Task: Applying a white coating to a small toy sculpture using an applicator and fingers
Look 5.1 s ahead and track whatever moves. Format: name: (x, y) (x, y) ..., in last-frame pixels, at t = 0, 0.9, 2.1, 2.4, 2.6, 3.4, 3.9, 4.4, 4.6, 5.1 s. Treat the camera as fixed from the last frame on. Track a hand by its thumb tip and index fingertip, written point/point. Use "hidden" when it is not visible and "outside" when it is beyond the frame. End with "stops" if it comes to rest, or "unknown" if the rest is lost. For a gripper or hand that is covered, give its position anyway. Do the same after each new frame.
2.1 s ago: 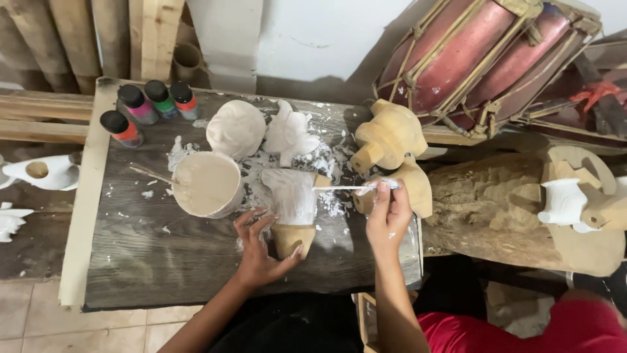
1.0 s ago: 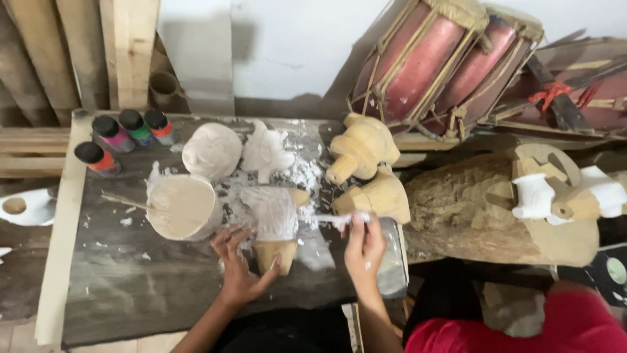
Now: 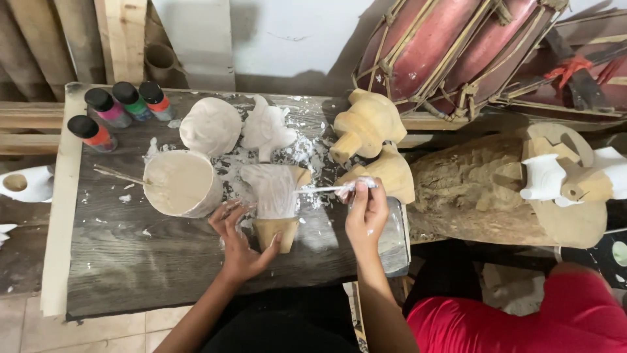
thin white applicator stick: (335, 188) (334, 197) (326, 163) (335, 188) (336, 184) (333, 198) (334, 201) (332, 201) (329, 213) (275, 157)
right hand: (364, 184)/(351, 189) (360, 184)/(347, 190) (349, 162)/(341, 163) (360, 184)/(350, 186) (364, 177)/(354, 183) (356, 196)/(344, 202) (358, 196)/(346, 201) (358, 195)/(347, 200) (355, 205)/(343, 213) (273, 156)/(274, 164)

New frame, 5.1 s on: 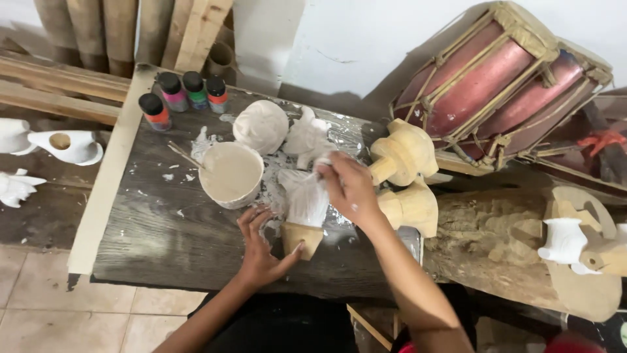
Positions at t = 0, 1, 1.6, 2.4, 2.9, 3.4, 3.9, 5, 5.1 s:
thin white applicator stick: (321, 169) (286, 172) (281, 179) (293, 190) (287, 197) (299, 200) (327, 205) (357, 218) (355, 216)
right hand: (321, 168)/(319, 175) (284, 173)/(290, 171) (282, 181)/(285, 180) (294, 190)/(293, 191) (289, 197)/(290, 197) (300, 201)/(301, 203) (330, 206)/(329, 209) (378, 208)/(368, 216) (375, 207)/(363, 216)

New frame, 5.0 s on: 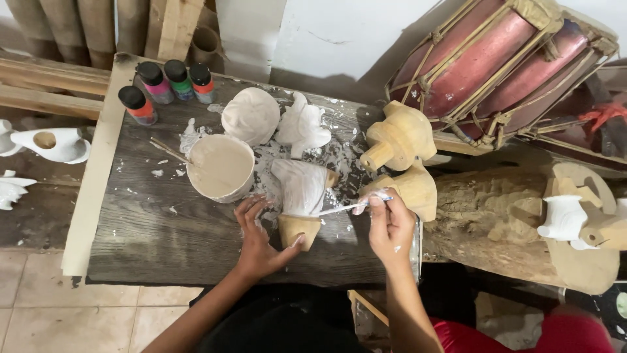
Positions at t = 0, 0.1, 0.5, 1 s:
right hand: (374, 195)/(364, 203) (371, 195)/(359, 204) (384, 199)/(371, 206) (392, 200)/(378, 208)

